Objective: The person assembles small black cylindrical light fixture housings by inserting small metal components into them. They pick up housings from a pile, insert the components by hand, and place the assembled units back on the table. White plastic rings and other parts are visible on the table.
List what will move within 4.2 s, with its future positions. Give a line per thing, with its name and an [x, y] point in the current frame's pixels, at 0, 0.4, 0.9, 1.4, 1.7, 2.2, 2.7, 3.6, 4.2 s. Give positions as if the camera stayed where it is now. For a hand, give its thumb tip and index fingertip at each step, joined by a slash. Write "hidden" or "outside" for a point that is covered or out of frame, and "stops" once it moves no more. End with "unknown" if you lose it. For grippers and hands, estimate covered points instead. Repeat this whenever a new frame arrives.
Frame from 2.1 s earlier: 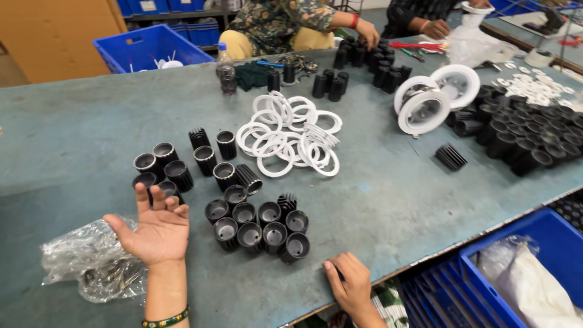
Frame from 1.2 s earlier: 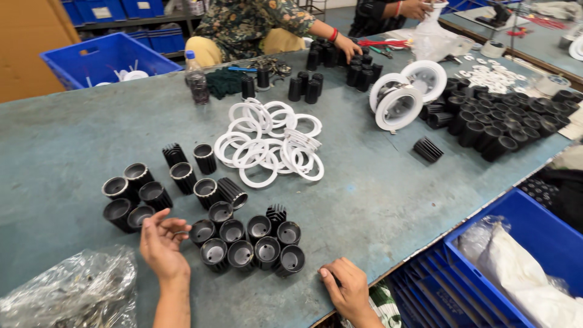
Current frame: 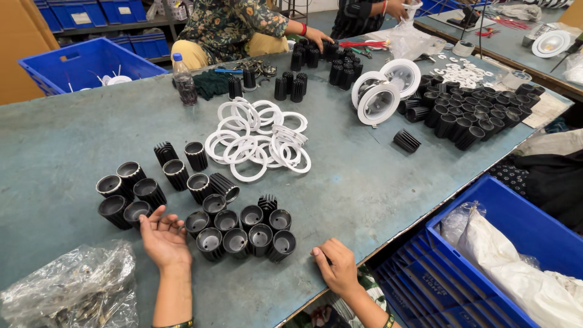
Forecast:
left hand: [140, 219]/[162, 211] [140, 218]/[162, 211] [139, 217]/[162, 210] [144, 217]/[165, 209] [147, 216]/[166, 210] [154, 214]/[169, 209] [157, 214]/[172, 209] [157, 214]/[173, 208] [191, 209]/[200, 205]

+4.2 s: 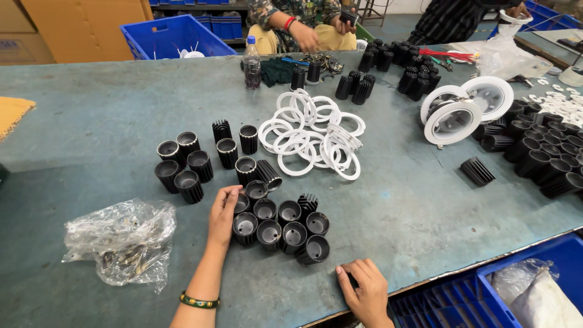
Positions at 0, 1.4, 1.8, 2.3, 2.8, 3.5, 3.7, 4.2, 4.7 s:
black finned cylindrical housing: [240, 203] [366, 283] [369, 279] [358, 276] [341, 281] [335, 280] [334, 281] [333, 282] [334, 276]
left hand: [234, 191]/[242, 189] [345, 262]/[339, 268] [318, 260]/[315, 262] [322, 293]/[325, 282] [332, 303]/[331, 281] [332, 309]/[336, 292] [328, 312]/[332, 297] [333, 306]/[323, 300] [319, 307]/[323, 290]
right hand: [338, 268]/[343, 270] [366, 271]/[364, 268] [358, 274]/[366, 256] [343, 281]/[363, 261] [348, 292]/[346, 262] [348, 290]/[340, 264] [346, 290]/[338, 266] [343, 294]/[335, 268] [343, 289]/[337, 262]

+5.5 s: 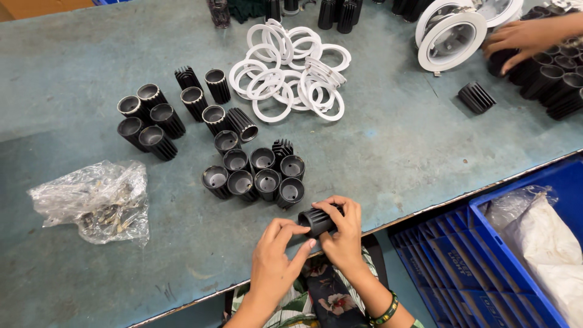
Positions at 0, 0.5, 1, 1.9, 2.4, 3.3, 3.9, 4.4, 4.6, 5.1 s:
black finned cylindrical housing: [318, 220] [319, 222] [318, 226] [321, 220] [323, 216] [308, 212] [311, 216] [342, 203] [341, 208] [343, 221]
small yellowish strip: hidden hidden hidden hidden hidden hidden hidden [296, 220] [312, 217] hidden

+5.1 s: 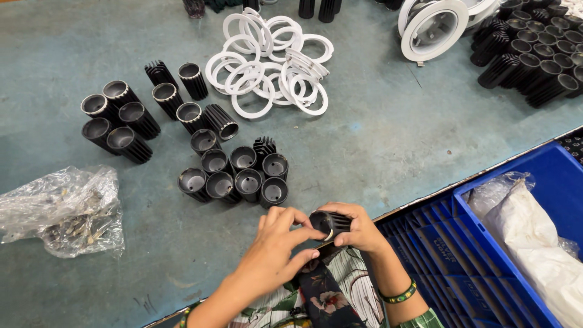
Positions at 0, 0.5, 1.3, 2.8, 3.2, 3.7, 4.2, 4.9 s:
small yellowish strip: hidden hidden [296, 219] [312, 217] [287, 206] [295, 217] hidden hidden
left hand: [316, 258]/[320, 236] [321, 263]/[311, 245] [316, 235]/[314, 209] [309, 211]/[313, 208] [284, 203]/[288, 196] [291, 204]/[300, 197] [157, 189]/[146, 186] [312, 220]/[305, 208]
right hand: [337, 243]/[320, 216] [330, 256]/[313, 226] [344, 241]/[324, 219] [332, 252]/[320, 224] [322, 248]/[324, 212] [328, 248]/[323, 211] [329, 248]/[324, 212] [324, 249]/[321, 214]

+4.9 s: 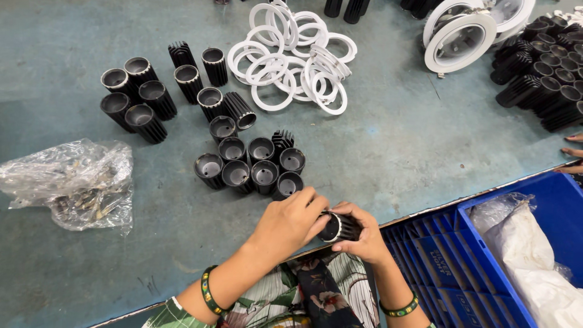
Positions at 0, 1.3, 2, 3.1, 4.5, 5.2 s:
black finned cylindrical housing: [339, 227] [338, 216] [334, 221] [352, 213] [349, 174] [349, 174]
clear plastic bag of small parts: [75, 183] [75, 183] [83, 191] [99, 188] [168, 232] [195, 225]
left hand: [327, 220]/[322, 207] [47, 116]/[57, 114] [81, 151]/[79, 131] [114, 152]/[118, 141] [178, 243]/[166, 182] [184, 208]/[194, 178]
right hand: [333, 250]/[332, 215] [345, 222]/[339, 198] [335, 234]/[334, 208] [333, 227]/[346, 195] [226, 196]/[216, 193] [235, 213]/[231, 200]

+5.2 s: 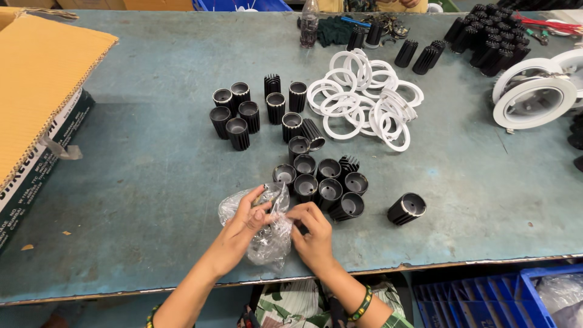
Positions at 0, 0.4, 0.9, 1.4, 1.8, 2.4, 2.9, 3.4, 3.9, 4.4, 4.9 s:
clear plastic bag of small parts: [260, 226] [262, 226] [272, 227] [272, 233] [268, 234] [279, 230] [278, 227] [275, 226] [276, 230] [270, 231] [258, 213]
left hand: [255, 209]/[262, 188] [263, 213]/[261, 188] [277, 221]/[284, 212] [279, 227]/[286, 223] [211, 186]/[259, 197] [280, 230]/[273, 210] [286, 232]/[284, 209] [292, 241]/[289, 220] [292, 231]/[284, 225] [266, 216]/[278, 216] [279, 267]/[281, 244]
right hand: [289, 225]/[288, 213] [291, 228]/[295, 218] [294, 225]/[295, 207] [291, 226]/[291, 219] [297, 226]/[297, 220] [293, 226]/[315, 212] [308, 220]/[318, 216] [296, 226]/[301, 218] [293, 229]/[299, 220] [293, 229]/[298, 223] [306, 223]/[300, 218]

